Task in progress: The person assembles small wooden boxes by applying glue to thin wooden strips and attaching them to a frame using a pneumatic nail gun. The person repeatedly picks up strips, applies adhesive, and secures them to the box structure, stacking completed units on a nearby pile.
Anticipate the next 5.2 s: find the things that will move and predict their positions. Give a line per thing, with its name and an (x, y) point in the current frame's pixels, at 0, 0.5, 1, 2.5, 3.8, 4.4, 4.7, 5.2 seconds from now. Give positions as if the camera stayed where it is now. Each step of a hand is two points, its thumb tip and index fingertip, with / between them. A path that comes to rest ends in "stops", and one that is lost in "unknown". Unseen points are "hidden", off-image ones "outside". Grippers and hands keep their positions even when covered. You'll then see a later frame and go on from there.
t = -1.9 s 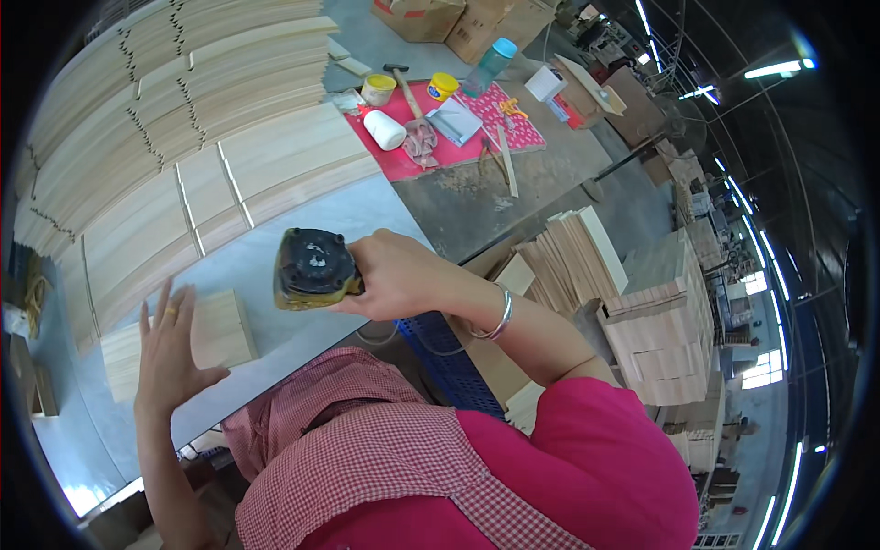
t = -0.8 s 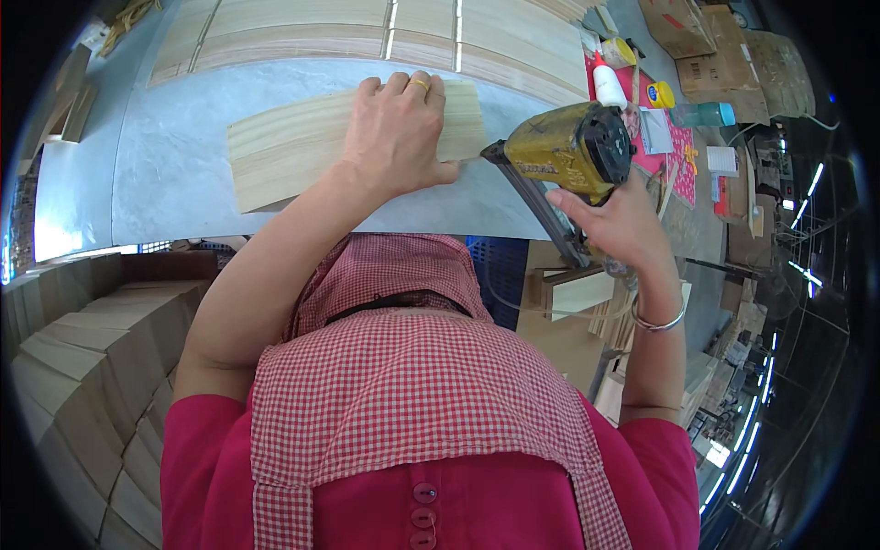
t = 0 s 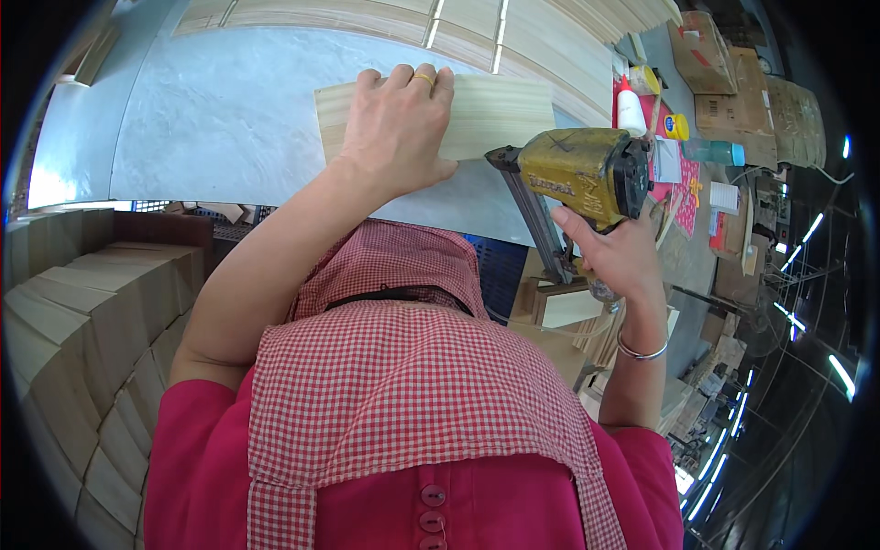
open wooden box: (437, 121) (438, 121) (427, 122) (413, 121) (228, 124) (261, 120) hidden hidden
yellow pneumatic nail gun: (575, 179) (581, 174) (463, 194) (363, 123) hidden hidden hidden hidden
left hand: (442, 152)/(442, 74) (427, 165)/(439, 53) (356, 187)/(361, 100) (366, 187)/(315, 82) (232, 233)/(234, 227) (281, 223)/(261, 198) (228, 380)/(72, 324) unknown
right hand: (557, 214)/(568, 192) (558, 212)/(571, 190) (467, 248)/(482, 204) (422, 176)/(434, 136) (617, 177)/(627, 166) (341, 216)/(345, 148) (291, 268)/(259, 240) unknown

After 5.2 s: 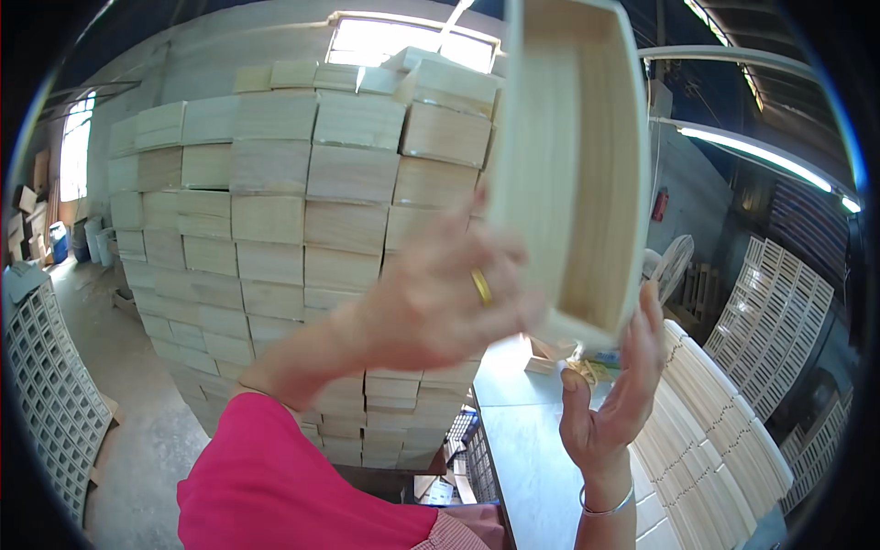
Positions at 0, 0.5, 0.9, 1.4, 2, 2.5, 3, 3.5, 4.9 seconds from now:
open wooden box: (571, 165) (377, 64) (377, 76) hidden hidden hidden hidden hidden hidden
grooved wooden strip that folds into a frame: hidden hidden hidden (619, 516) (596, 543) (638, 541) (642, 549) (600, 527) (588, 545)
left hand: (509, 318)/(525, 297) (398, 45)/(343, 57) (393, 65)/(360, 74) (516, 341)/(524, 337) (556, 413)/(580, 411) (544, 418)/(544, 416) (554, 452)/(556, 446) (565, 463)/(566, 461) (534, 529)/(578, 513)
right hand: (569, 363)/(619, 319) (582, 387)/(627, 345) (586, 419)/(621, 380) (610, 543)/(629, 532) outside outside outside outside (538, 522)/(551, 529)

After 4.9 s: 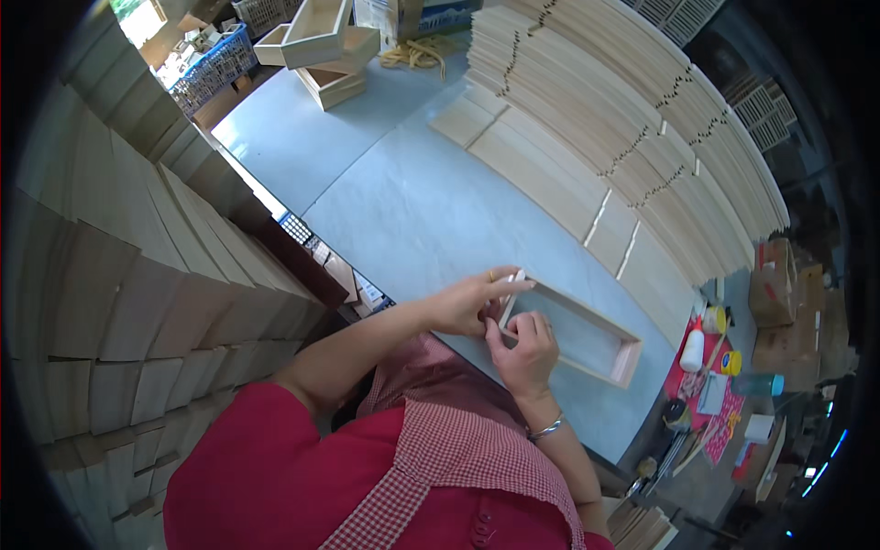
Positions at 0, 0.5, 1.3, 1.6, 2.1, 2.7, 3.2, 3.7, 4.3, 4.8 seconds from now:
yellow pneumatic nail gun: (668, 432) (668, 432) (686, 422) (680, 458) (581, 413) (578, 401) (595, 423) stops
grooved wooden strip that folds into a frame: (569, 333) (573, 335) (606, 324) (604, 328) (590, 337) (590, 339) (602, 331) (603, 340) (606, 343) (609, 321)
left hand: (489, 332)/(530, 286) (480, 323)/(524, 278) (545, 339)/(556, 272) (537, 345)/(568, 288) (518, 353)/(558, 310) (520, 355)/(560, 311) (541, 355)/(551, 295) (543, 364)/(547, 307) (548, 362)/(548, 309) (565, 341)/(546, 300)
right hand: (489, 329)/(510, 334) (485, 322)/(504, 322) (669, 438)/(687, 431) (655, 450)/(667, 448) (554, 434)/(573, 414) (556, 421)/(569, 406) (551, 436)/(566, 428) (547, 436)/(564, 424) (550, 443)/(571, 429) (545, 448)/(568, 434)

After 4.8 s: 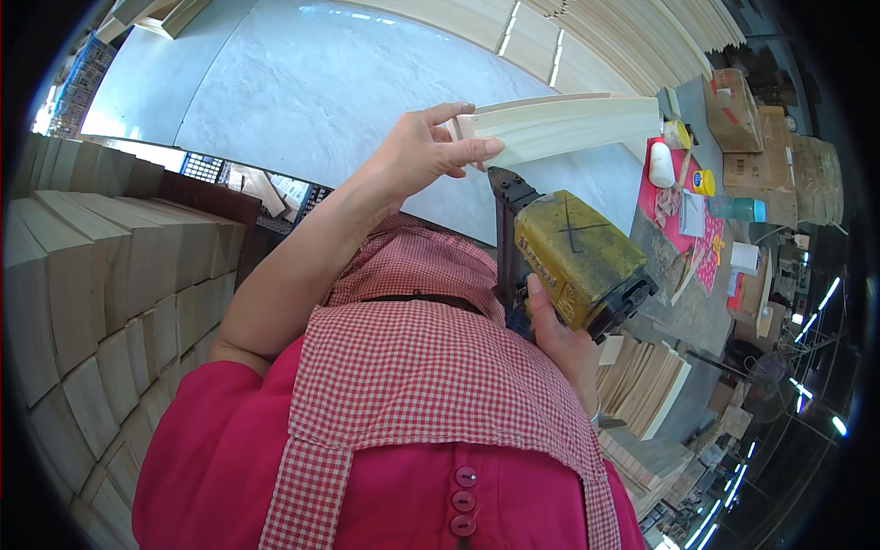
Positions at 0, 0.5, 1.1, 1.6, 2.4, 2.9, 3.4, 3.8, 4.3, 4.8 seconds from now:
yellow pneumatic nail gun: (572, 256) (567, 259) (676, 261) (662, 259) (660, 270) stops
grooved wooden strip that folds into a frame: (557, 129) (552, 130) (502, 151) (481, 125) (472, 137) (474, 130) stops
white glue bottle with red nozzle: (661, 164) (661, 164) (661, 164) (661, 164) (661, 164) (661, 164) (663, 155) (693, 166) (549, 142) (472, 126)
left hand: (505, 148)/(470, 117) (503, 156)/(469, 117) (414, 80)/(409, 161) (380, 54)/(360, 103) (368, 120)/(360, 115) (281, 117)/(280, 109) (271, 107)/(276, 85) (284, 107)/(287, 92) (291, 126)/(298, 127) (290, 121)/(283, 145)
right hand: (525, 294)/(547, 271) (521, 293)/(543, 267) (652, 283)/(676, 273) (653, 269)/(671, 264) (564, 196)/(555, 194) (653, 180)/(668, 187) (649, 156)/(675, 170) (699, 168)/(700, 179) (560, 147)/(582, 125) (473, 133)/(509, 99)

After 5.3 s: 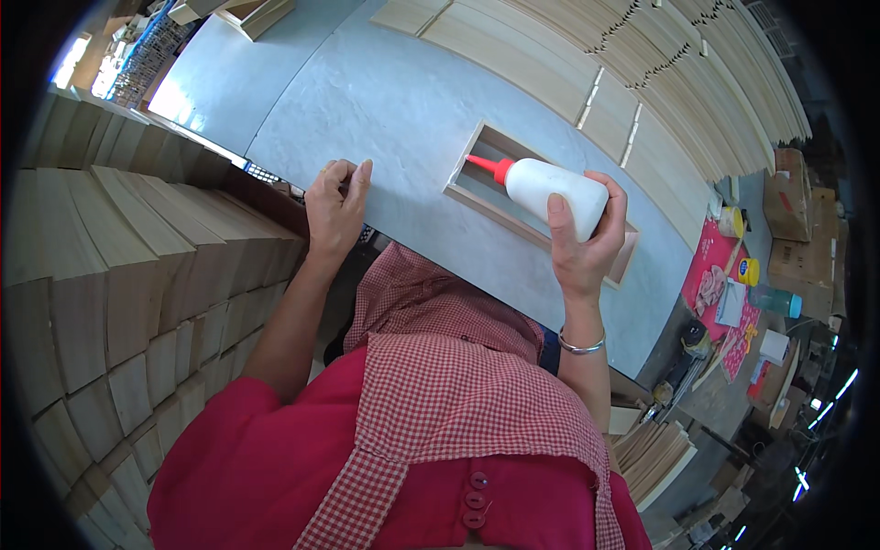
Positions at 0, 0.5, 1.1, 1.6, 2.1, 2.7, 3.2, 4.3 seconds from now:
white glue bottle with red nozzle: (551, 194) (561, 161) (613, 207) (657, 253) (676, 287) (664, 327) (564, 260) (616, 298)
left hand: (368, 163)/(355, 183) (368, 161)/(353, 184) (365, 160)/(349, 185) (362, 156)/(350, 183) (359, 155)/(343, 184) (359, 152)/(346, 181) (357, 169)/(356, 154) (359, 163)/(354, 159)
right hand: (551, 199)/(589, 176) (560, 161)/(599, 148) (619, 202)/(644, 198) (665, 250)/(683, 251) (685, 285)/(698, 288) (673, 325)/(689, 323) (570, 267)/(601, 246) (624, 299)/(647, 289)

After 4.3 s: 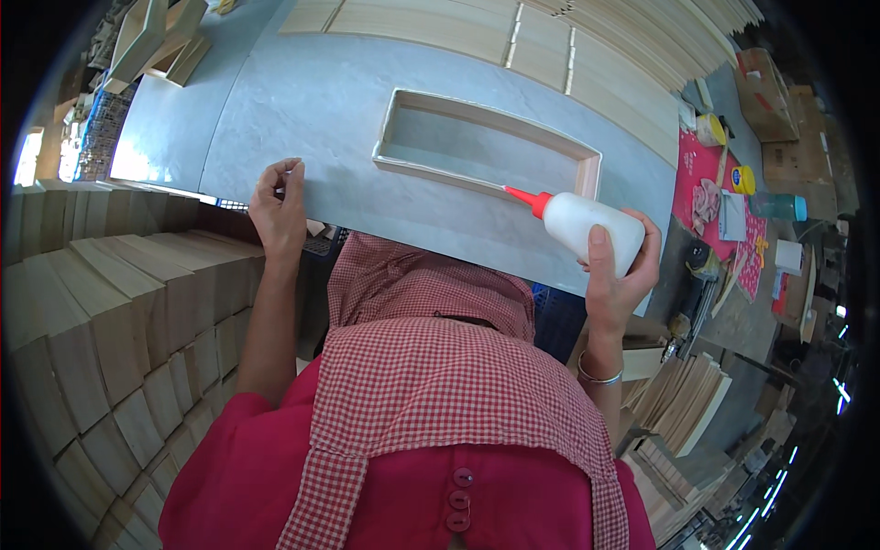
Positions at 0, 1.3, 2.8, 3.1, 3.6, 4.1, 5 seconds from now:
white glue bottle with red nozzle: (588, 230) (705, 187) (693, 163) stops
thin rectangular wooden panel: hidden hidden (624, 356) (627, 360) (640, 377) (703, 422) (491, 115)
left hand: (299, 166)/(295, 164) (273, 166)/(274, 156) (248, 142)/(253, 129) (271, 128)/(274, 115) (279, 128)/(280, 117) (274, 117)/(272, 108) (344, 112)/(361, 113)
right hand: (595, 228)/(623, 213) (700, 191)/(718, 207) (614, 342)/(615, 378) (606, 344)/(611, 378) (611, 368)/(620, 395) (662, 408)/(681, 441) (593, 216)/(597, 114)

